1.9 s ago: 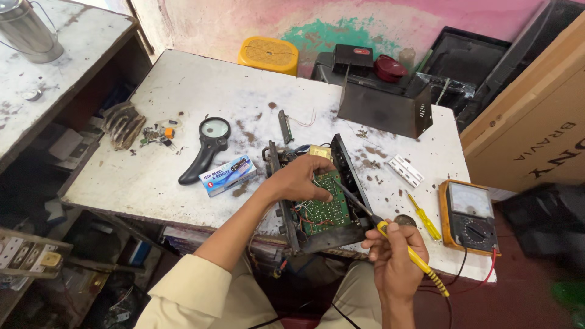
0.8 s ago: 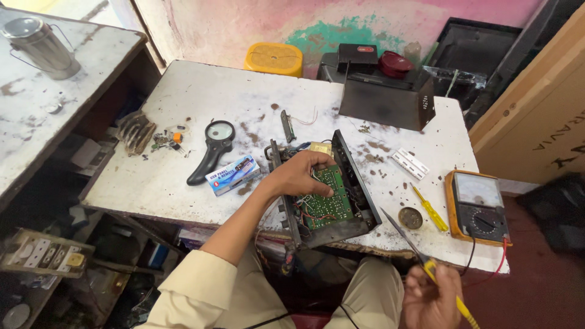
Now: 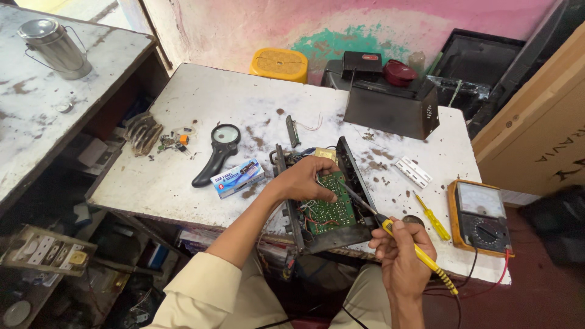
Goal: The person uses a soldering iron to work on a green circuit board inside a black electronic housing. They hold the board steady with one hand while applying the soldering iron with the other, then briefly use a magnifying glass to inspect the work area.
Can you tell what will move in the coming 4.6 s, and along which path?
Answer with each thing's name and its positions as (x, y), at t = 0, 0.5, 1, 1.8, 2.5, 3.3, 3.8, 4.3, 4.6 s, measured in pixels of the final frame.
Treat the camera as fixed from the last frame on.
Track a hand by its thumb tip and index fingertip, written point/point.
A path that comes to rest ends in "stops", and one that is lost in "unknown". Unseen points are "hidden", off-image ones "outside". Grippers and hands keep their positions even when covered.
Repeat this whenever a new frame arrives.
yellow-handled soldering iron: (393, 230) (386, 224) (380, 238) (374, 253) (369, 246) (400, 295) (373, 254) (370, 251) (362, 255)
left hand: (334, 202)/(339, 184) (340, 184)/(342, 157) (321, 223)/(329, 191) (330, 227)/(335, 213) (326, 224)/(330, 210) (323, 222)/(328, 207) (327, 224)/(330, 211) stops
right hand: (400, 226)/(394, 227) (398, 224)/(398, 221) (371, 268)/(365, 267) (379, 250)/(375, 250) (374, 244)/(369, 245) (415, 288)/(401, 288) (380, 252)/(376, 252) (374, 248)/(370, 249) (364, 251)/(361, 251)

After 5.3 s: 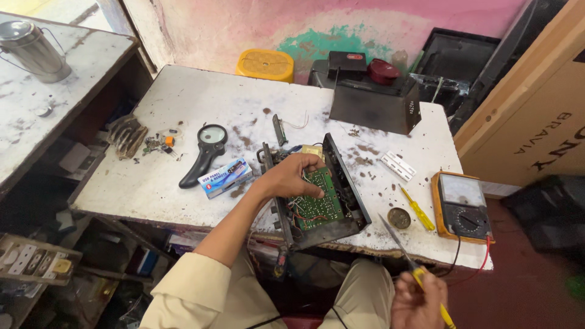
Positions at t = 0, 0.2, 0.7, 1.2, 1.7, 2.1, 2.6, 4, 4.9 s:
yellow-handled soldering iron: (419, 273) (383, 247) (372, 230) (373, 228) (414, 259) (427, 290) (397, 243) (365, 233) (385, 243)
left hand: (322, 198)/(323, 181) (321, 197)/(324, 180) (320, 195)/(324, 178) (319, 195)/(325, 177) (317, 191)/(321, 167) (316, 194)/(325, 173) (317, 194)/(324, 173) (314, 194)/(319, 176) (315, 197)/(318, 180)
right hand: (429, 273)/(422, 270) (381, 252)/(385, 244) (376, 226)/(373, 223) (378, 224)/(375, 225) (427, 260)/(421, 258) (439, 292)/(430, 290) (407, 240)/(400, 240) (368, 228)/(367, 226) (397, 241)/(391, 243)

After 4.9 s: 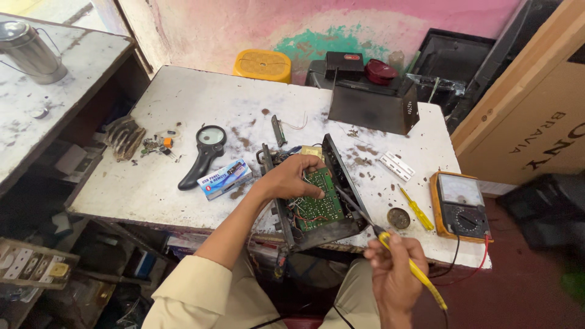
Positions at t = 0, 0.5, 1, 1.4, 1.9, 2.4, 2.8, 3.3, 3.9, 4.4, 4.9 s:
yellow-handled soldering iron: (387, 240) (376, 228) (380, 242) (425, 287) (379, 233) (377, 231) (370, 238) (423, 288) (377, 234) stops
right hand: (397, 238)/(392, 240) (384, 224)/(379, 228) (386, 241)/(384, 243) (437, 277)/(427, 274) (388, 229)/(382, 231) (385, 226)/(379, 228) (376, 234)/(373, 233) (434, 281)/(424, 280) (385, 230)/(381, 232) (382, 230)/(377, 233) (385, 232)/(381, 237)

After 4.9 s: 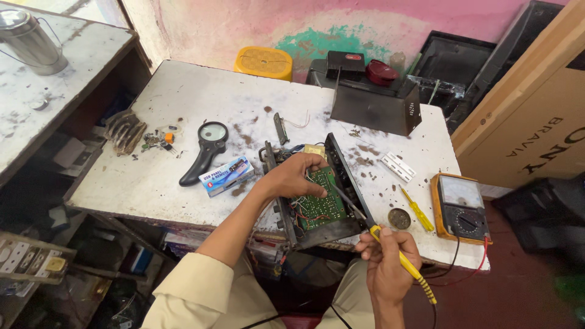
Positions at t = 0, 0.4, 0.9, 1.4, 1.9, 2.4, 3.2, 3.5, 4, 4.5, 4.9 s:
yellow-handled soldering iron: (378, 235) (379, 234) (377, 242) (423, 282) (380, 238) (379, 235) (382, 242) (417, 284) (386, 245) (382, 242) (381, 241)
right hand: (387, 231)/(383, 236) (386, 230)/(382, 236) (385, 240)/(379, 242) (434, 280)/(424, 279) (390, 234)/(384, 237) (388, 233)/(382, 235) (390, 239)/(385, 242) (426, 276)/(417, 278) (397, 242)/(391, 247) (392, 239)/(385, 243) (391, 239)/(384, 244)

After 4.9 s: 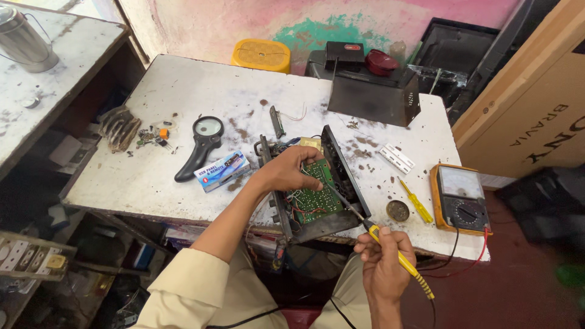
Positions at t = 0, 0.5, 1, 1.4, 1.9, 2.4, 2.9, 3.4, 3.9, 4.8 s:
yellow-handled soldering iron: (378, 233) (376, 241) (414, 278) (385, 242) (377, 233) (370, 240) (421, 281) (375, 234) stops
right hand: (388, 230)/(381, 235) (384, 238)/(378, 241) (427, 274)/(417, 276) (396, 241)/(391, 243) (386, 230)/(379, 232) (376, 234)/(371, 235) (432, 277)/(419, 278) (385, 230)/(379, 233) stops

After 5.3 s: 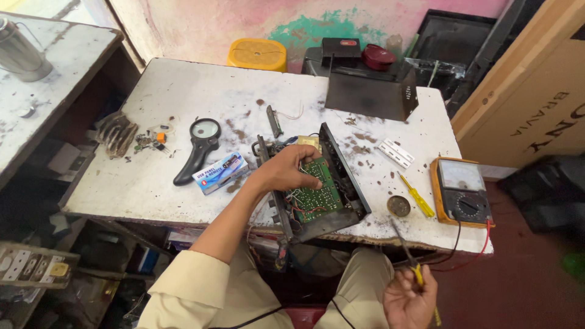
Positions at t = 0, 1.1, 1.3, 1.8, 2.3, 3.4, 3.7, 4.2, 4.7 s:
yellow-handled soldering iron: (418, 272) (376, 228) (376, 229) (376, 227) (377, 236) (377, 227) (376, 228) (361, 235) (350, 239)
right hand: (426, 265)/(419, 268) (385, 224)/(378, 228) (386, 226)/(379, 228) (385, 222)/(378, 227) (388, 236)/(383, 239) (385, 221)/(379, 226) (384, 222)/(377, 226) (366, 232)/(363, 232) (348, 238)/(352, 230)

